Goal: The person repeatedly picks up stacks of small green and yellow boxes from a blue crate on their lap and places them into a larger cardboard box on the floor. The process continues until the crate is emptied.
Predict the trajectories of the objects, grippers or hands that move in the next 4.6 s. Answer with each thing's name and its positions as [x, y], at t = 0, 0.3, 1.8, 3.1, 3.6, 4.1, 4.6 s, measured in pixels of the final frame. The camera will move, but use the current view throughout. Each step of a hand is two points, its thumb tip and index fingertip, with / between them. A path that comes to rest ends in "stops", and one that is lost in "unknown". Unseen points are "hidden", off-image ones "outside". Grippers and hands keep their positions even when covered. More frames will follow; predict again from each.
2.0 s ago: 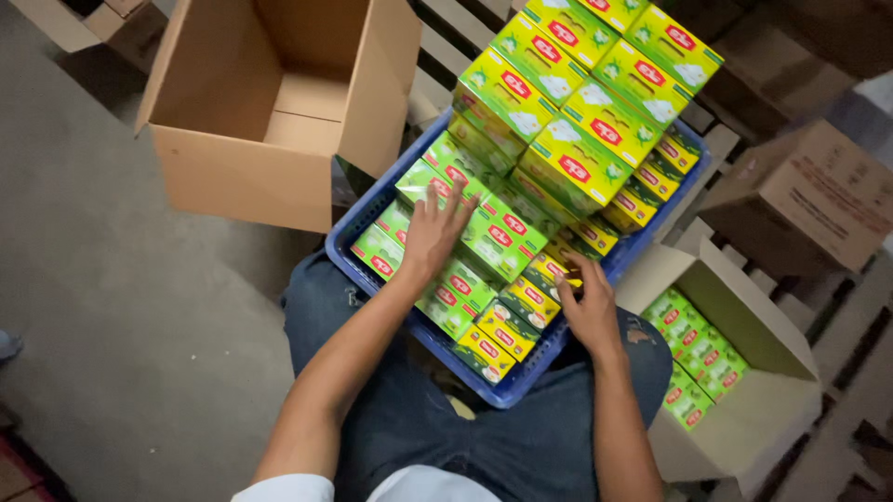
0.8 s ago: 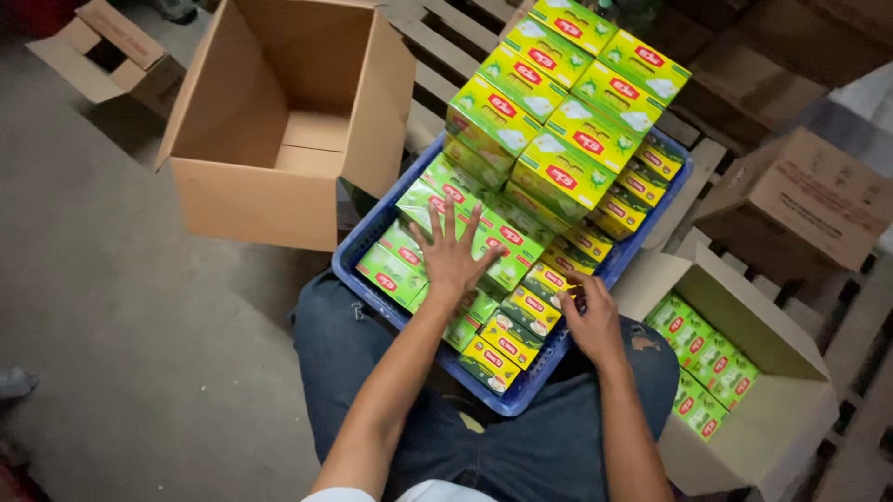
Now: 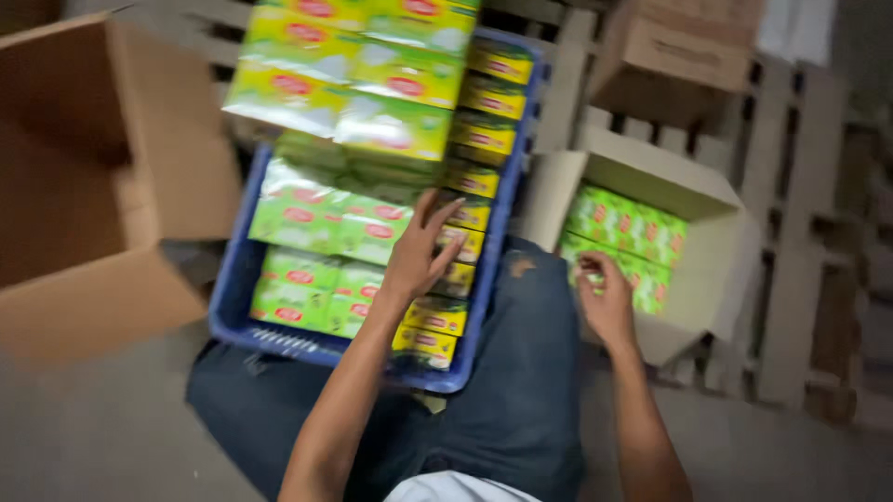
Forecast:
green tea box: [633, 282] [633, 282] [633, 282] [633, 282] [634, 280] [640, 282] [694, 270]
left hand: [461, 240]/[459, 199] [537, 228]/[555, 205] [339, 151]/[286, 151] [567, 226]/[579, 205] [565, 217]/[572, 208] [569, 216]/[574, 209] [570, 213]/[581, 193]
right hand: [581, 274]/[581, 258] [625, 300]/[625, 291] [639, 277]/[636, 279] [604, 295]/[610, 287] [620, 283]/[630, 265] [616, 282]/[643, 269] [677, 270]/[735, 265]

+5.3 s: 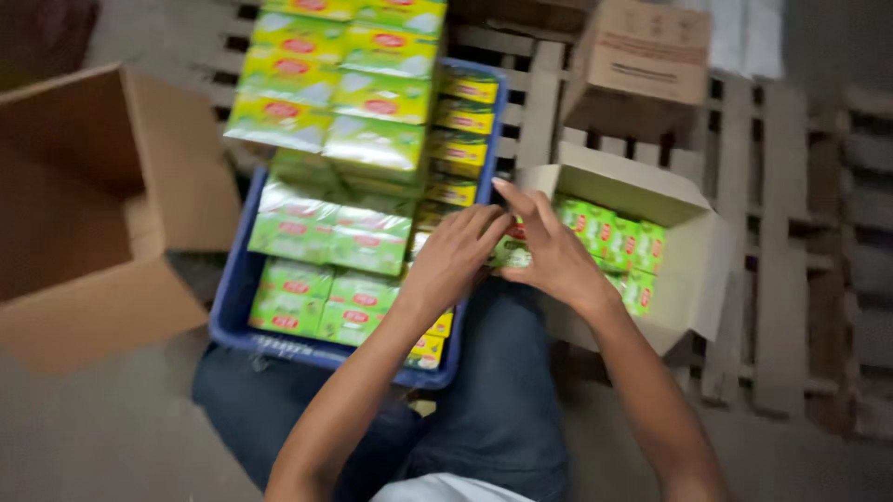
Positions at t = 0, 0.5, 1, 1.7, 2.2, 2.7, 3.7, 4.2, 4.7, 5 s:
green tea box: [511, 244] [334, 227] [288, 291] [285, 275] [292, 267] [269, 269] stops
left hand: [487, 273]/[514, 218] [300, 258]/[315, 207] [261, 319]/[270, 269] [266, 267]/[268, 251] [272, 269]/[272, 246] [324, 296]/[288, 247] [321, 290]/[298, 242] [477, 261]/[505, 248] [512, 227]/[530, 219] [524, 224]/[535, 214]
right hand: [497, 276]/[493, 182] [455, 251]/[465, 202] [459, 240]/[468, 204] [458, 242]/[464, 210] [468, 244]/[475, 212] [474, 244]/[481, 216] [516, 226]/[521, 211] [617, 313]/[627, 300] [611, 280]/[628, 247] [607, 288]/[628, 227]

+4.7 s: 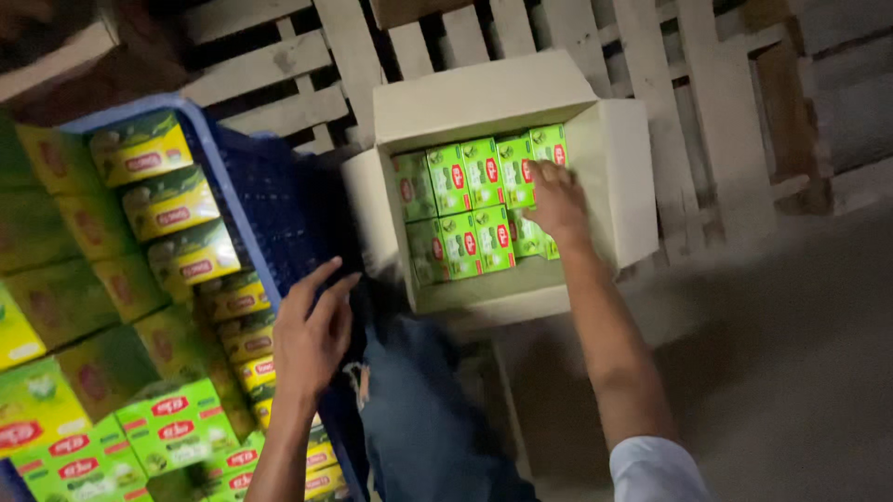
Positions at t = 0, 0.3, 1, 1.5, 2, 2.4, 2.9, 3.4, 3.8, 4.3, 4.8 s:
green tea box: [518, 170] [516, 170] [531, 195] [398, 419] [241, 477] outside outside [199, 473] [196, 481] stops
left hand: [343, 299]/[357, 281] [352, 293]/[357, 274] [363, 304]/[362, 273] [379, 424]/[351, 301] [256, 493]/[185, 413] outside/[141, 481] outside/[161, 484] [250, 479]/[178, 440] [246, 468]/[179, 436] [197, 490]/[103, 467] [194, 465]/[126, 434]
right hand: [524, 214]/[527, 164] [526, 221]/[518, 135] [551, 240]/[519, 167] [482, 393]/[369, 401] [313, 456]/[250, 384] [239, 469]/[205, 426] [251, 410]/[241, 379] [265, 411]/[253, 383] [257, 426]/[240, 400] [252, 454]/[220, 438] [243, 474]/[214, 459]

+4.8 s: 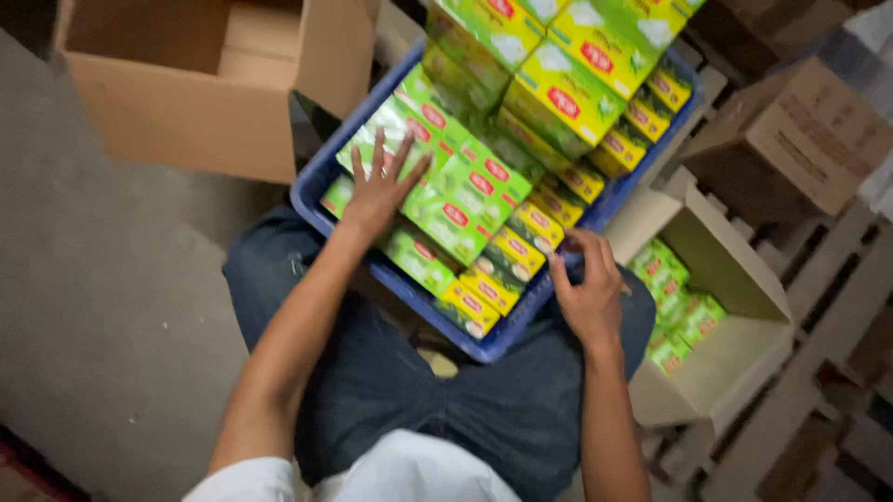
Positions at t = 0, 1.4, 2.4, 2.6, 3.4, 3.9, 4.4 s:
green tea box: [633, 324] [633, 324] [620, 322] [625, 322] [634, 324] [705, 290] [549, 265]
left hand: [396, 213]/[431, 157] [622, 235]/[661, 231] [628, 224]/[652, 234] [628, 225]/[653, 235] [619, 232]/[643, 233] [613, 269]/[640, 243] [514, 292]/[564, 233]
right hand: [554, 255]/[565, 232] [647, 351]/[660, 342] [620, 309]/[651, 322] [623, 309]/[658, 325] [613, 335]/[653, 347] [685, 325]/[738, 308] [550, 310]/[578, 245]

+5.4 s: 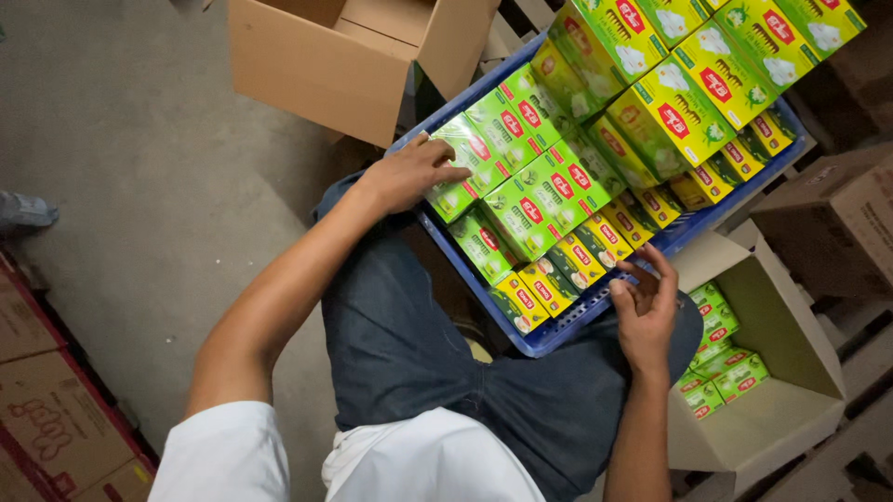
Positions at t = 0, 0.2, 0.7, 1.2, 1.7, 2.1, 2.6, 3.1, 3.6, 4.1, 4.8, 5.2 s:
left hand: [433, 183]/[466, 175] [446, 182]/[472, 180] [445, 178]/[481, 170] [467, 221]/[477, 172] [464, 218]/[468, 164] [479, 214]/[485, 156] [471, 229]/[485, 157] [583, 241]/[606, 224] [681, 277]/[714, 280] [677, 268]/[712, 274] [684, 263]/[710, 272] [685, 262]/[714, 272]
right hand: [614, 281]/[651, 246] [610, 282]/[647, 246] [601, 277]/[637, 243] [600, 280]/[633, 245] [599, 281]/[628, 247] [590, 281]/[611, 249] [592, 281]/[603, 257] [665, 355]/[681, 347] [688, 360]/[696, 371] [690, 320]/[716, 351] [685, 326]/[728, 350] [694, 341]/[719, 361]

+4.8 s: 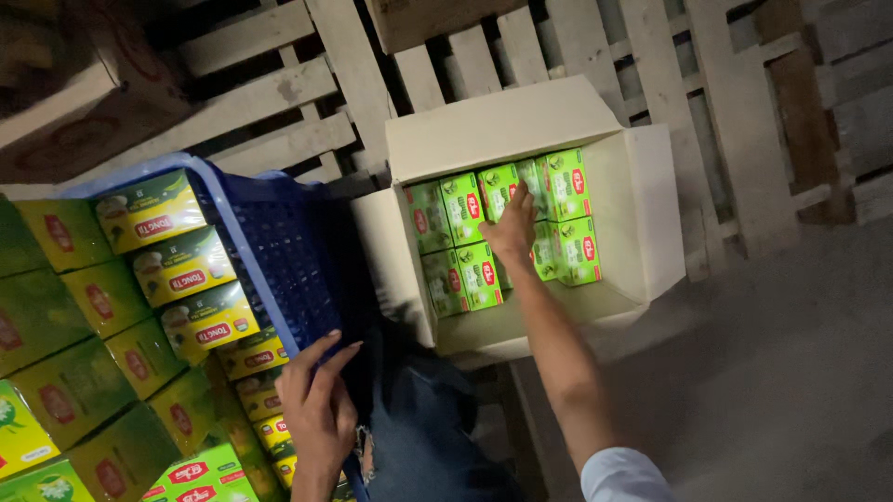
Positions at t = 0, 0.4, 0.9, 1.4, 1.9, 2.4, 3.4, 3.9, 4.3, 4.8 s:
green tea box: [502, 194] [511, 200] [454, 300] outside outside outside outside stops
left hand: [334, 380]/[355, 349] [333, 378]/[355, 347] [346, 393]/[328, 356] outside outside outside outside outside outside outside
right hand: [481, 223]/[526, 181] [501, 220]/[536, 196] [479, 317]/[498, 254] outside outside/[245, 483] outside/[253, 475] [301, 491]/[267, 450] outside/[256, 464] outside/[250, 471] outside/[248, 476]

